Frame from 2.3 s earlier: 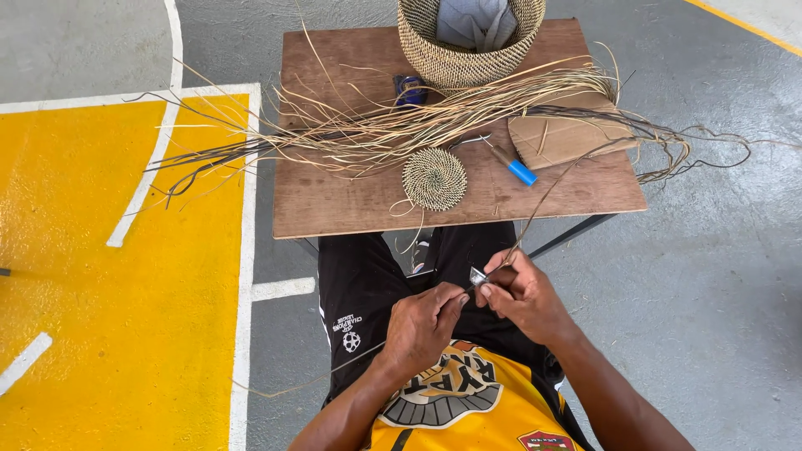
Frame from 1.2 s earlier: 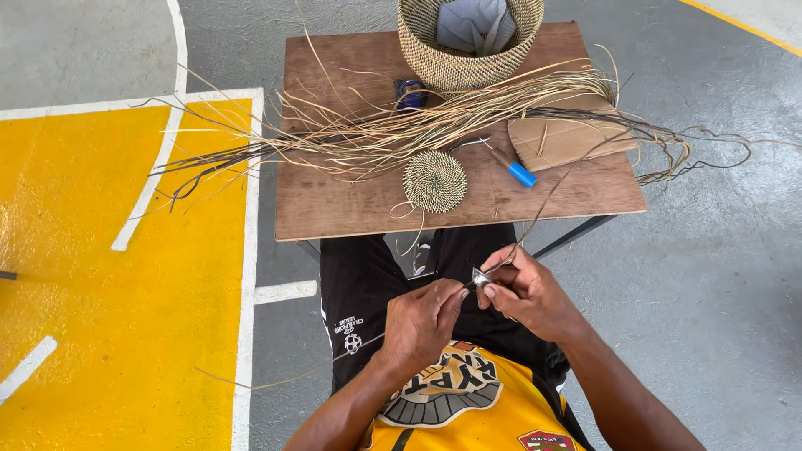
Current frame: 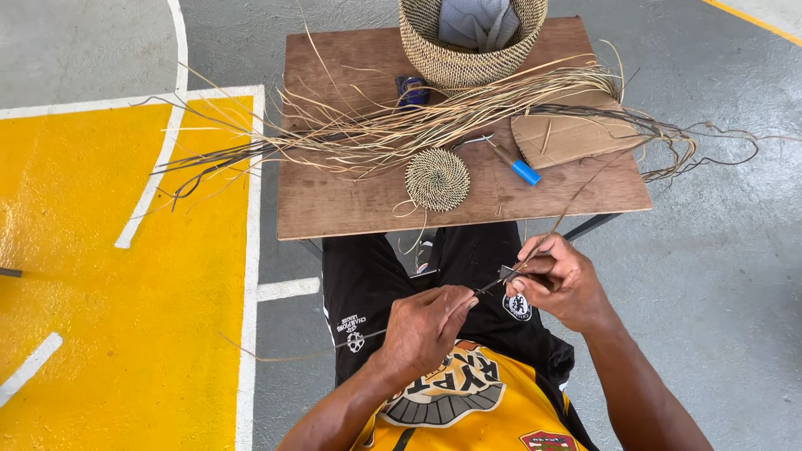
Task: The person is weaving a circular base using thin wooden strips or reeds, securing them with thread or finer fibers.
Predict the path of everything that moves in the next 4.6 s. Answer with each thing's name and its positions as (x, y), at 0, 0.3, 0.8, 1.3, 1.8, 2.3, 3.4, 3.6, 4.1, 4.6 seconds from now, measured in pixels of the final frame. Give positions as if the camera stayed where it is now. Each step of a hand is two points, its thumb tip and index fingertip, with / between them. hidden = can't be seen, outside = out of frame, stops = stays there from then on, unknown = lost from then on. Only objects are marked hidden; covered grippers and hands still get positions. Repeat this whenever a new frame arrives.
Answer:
small round woven base: (436, 180) (436, 180) (436, 180) (436, 180) (436, 180) (436, 180) (436, 180) (436, 180) (425, 197) (436, 192)
wooden-handled knife: (524, 274) (613, 251) (488, 272) (494, 266) (553, 278) (483, 265) hidden hidden (480, 182) (480, 182)
long dark reed strand: (481, 289) (341, 343) (348, 332) (347, 340) (333, 346) (341, 345) (330, 358) (417, 258) (299, 339) (298, 348)
left hand: (468, 306)/(470, 294) (426, 285)/(427, 277) (458, 292)/(458, 283) (456, 298)/(455, 290) (432, 281)/(429, 273) (440, 294)/(441, 285) (410, 278)/(417, 260) (406, 274)/(414, 256) (372, 265)/(375, 249) (363, 262)/(361, 241)
right hand: (516, 283)/(529, 260) (614, 221)/(617, 208) (488, 280)/(491, 261) (496, 273)/(497, 260) (541, 242)/(544, 209) (485, 271)/(484, 259) (468, 162)/(470, 151) (468, 165)/(470, 150) (426, 191)/(396, 181) (433, 198)/(422, 169)

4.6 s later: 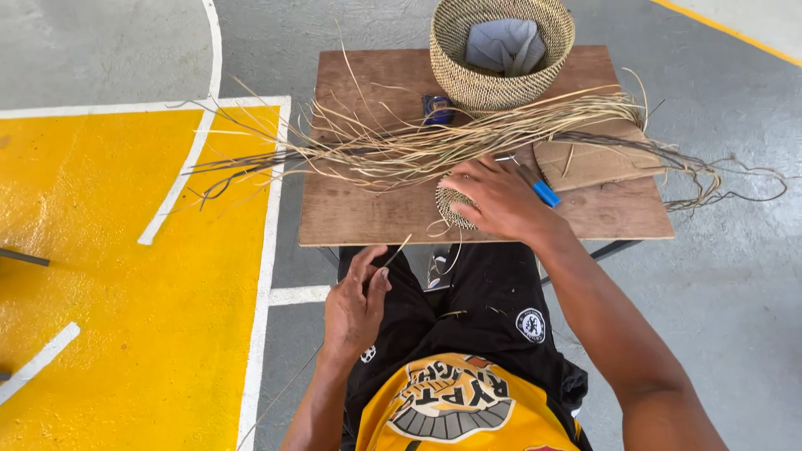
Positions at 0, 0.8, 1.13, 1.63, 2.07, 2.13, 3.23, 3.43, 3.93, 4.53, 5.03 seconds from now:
small round woven base: (459, 203) (462, 261) (484, 296) (400, 289) (414, 273) (416, 271) (447, 266) (447, 267) (449, 275) (449, 272) (446, 280)
long dark reed strand: (316, 351) (357, 332) (330, 374) (602, 299) hidden hidden (622, 252) (620, 251) (618, 250) (599, 244) (624, 211)
left hand: (383, 270)/(382, 248) (443, 267)/(446, 246) (460, 289)/(466, 278) (394, 280)/(393, 266) (411, 270)/(410, 262) (414, 269)/(412, 261) (440, 278)/(438, 264) (441, 279)/(440, 267) stops
right hand: (453, 210)/(443, 181) (485, 260)/(476, 242) (483, 260)/(467, 252) (793, 177)/(771, 173) unknown

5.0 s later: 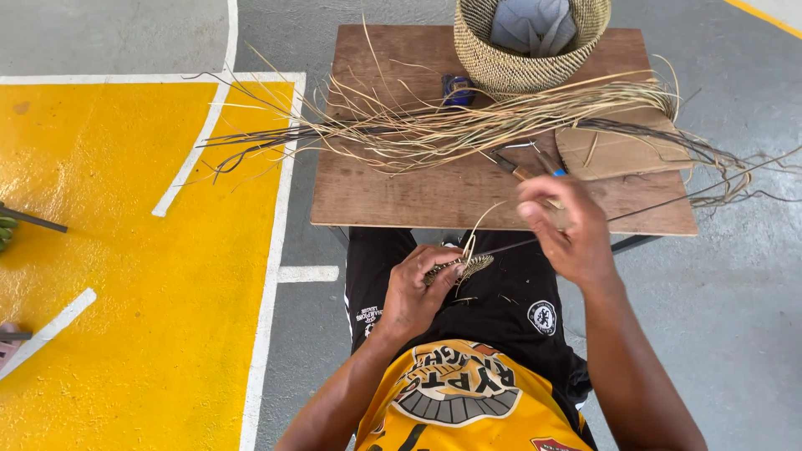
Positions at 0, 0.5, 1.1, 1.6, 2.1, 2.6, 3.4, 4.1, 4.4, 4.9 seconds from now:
long dark reed strand: (652, 207) (664, 196) (657, 194) (656, 219) (656, 224) (659, 204) (663, 175) (660, 170) stops
left hand: (460, 270)/(461, 256) (463, 271)/(463, 259) (461, 270)/(462, 254) (466, 274)/(468, 260) (467, 275)/(469, 261) (469, 267)/(471, 254) (470, 247)/(474, 235) (472, 252)/(474, 236) stops
right hand: (522, 213)/(529, 193) (472, 243)/(482, 239) (472, 242)/(497, 259) (483, 240)/(490, 244) (486, 228)/(507, 244) (528, 185)/(541, 205) (496, 239)/(501, 227) (485, 240)/(490, 229) (479, 248)/(480, 241) (479, 246)/(484, 239)

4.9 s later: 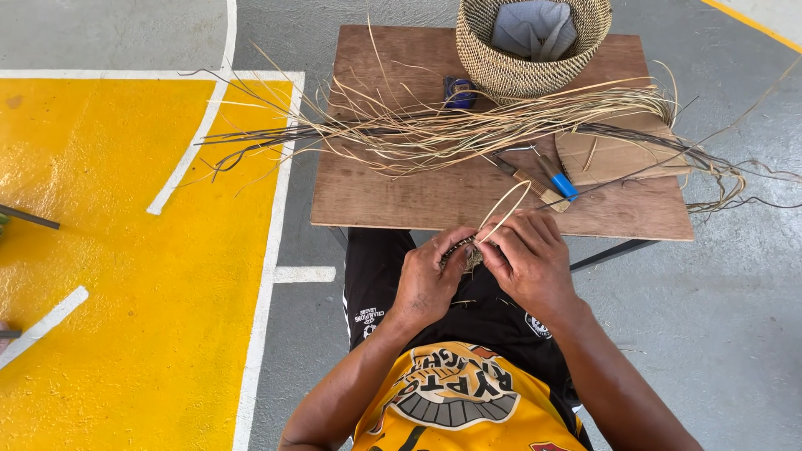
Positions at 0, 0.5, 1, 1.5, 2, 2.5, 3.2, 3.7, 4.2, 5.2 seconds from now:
small round woven base: (469, 257) (468, 257) (465, 253) (479, 263) (471, 265) (467, 269) (482, 274) (486, 283) (490, 286) (475, 278)
long dark reed strand: (658, 165) (658, 166) (658, 218) (660, 210) (657, 210) (657, 209) (659, 241) (663, 245) (600, 240) (654, 222)
left hand: (467, 251)/(473, 230) (467, 253)/(473, 231) (460, 257)/(465, 242) (463, 270)/(469, 259) (462, 265)/(461, 257) (469, 269)/(465, 260) (474, 264)/(477, 256) (476, 265)/(478, 258) (475, 271)/(477, 267) (461, 256)/(469, 242)
right hand: (478, 244)/(483, 237) (480, 249)/(482, 243) (505, 238)/(502, 227) (500, 242)/(502, 240) (490, 260)/(493, 251) (475, 245)/(508, 267) (499, 255)/(505, 250) (525, 202)/(529, 210) (590, 147)/(612, 187) (538, 208)/(573, 168)

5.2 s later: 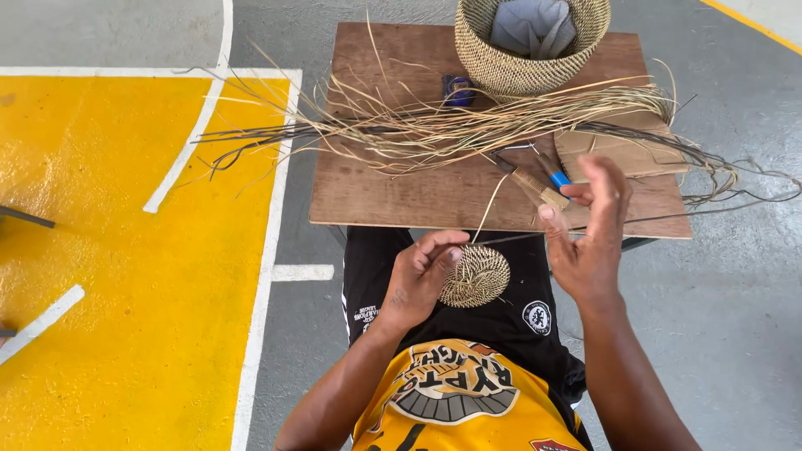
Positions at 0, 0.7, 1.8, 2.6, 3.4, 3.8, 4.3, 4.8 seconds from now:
small round woven base: (474, 276) (467, 260) (468, 261) (464, 271) (479, 265) (476, 220) stops
long dark reed strand: (652, 219) (656, 231) (645, 204) hidden (664, 257) (664, 138) (657, 134) (646, 132)
left hand: (459, 254)/(467, 240) (465, 263)/(467, 248) (473, 271)/(459, 257) (468, 279)/(458, 265) (472, 262)/(480, 246) (470, 212)/(477, 195) (477, 208)/(481, 184) (477, 216)/(480, 191)
right hand: (537, 206)/(572, 165) (498, 263)/(501, 244) (485, 274)/(477, 257) (471, 276)/(471, 262) (549, 221)/(545, 221) (568, 244)/(586, 226) (502, 195)/(508, 187) (486, 208)/(492, 202)

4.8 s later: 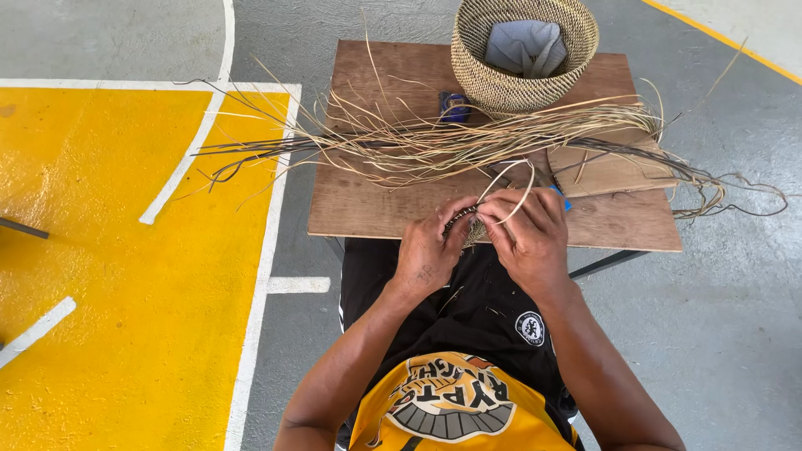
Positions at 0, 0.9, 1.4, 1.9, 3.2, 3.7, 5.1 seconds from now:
small round woven base: (470, 225) (472, 231) (461, 240) (462, 232) (458, 247) (451, 248) (478, 233)
long dark reed strand: (633, 143) (647, 211) (641, 223) (496, 213) (619, 158) (605, 153) hidden
left hand: (471, 223)/(474, 198) (455, 238)/(461, 221) (456, 244)/(460, 229) (453, 236)/(456, 224) (452, 241)/(456, 222) (450, 240)/(452, 221) (475, 243)/(472, 225)
right hand: (480, 215)/(486, 209) (481, 227)/(475, 211) (491, 202)/(497, 199) (505, 156)/(529, 181) (479, 217)/(486, 208) (458, 234)/(466, 226) (487, 236)/(488, 225)

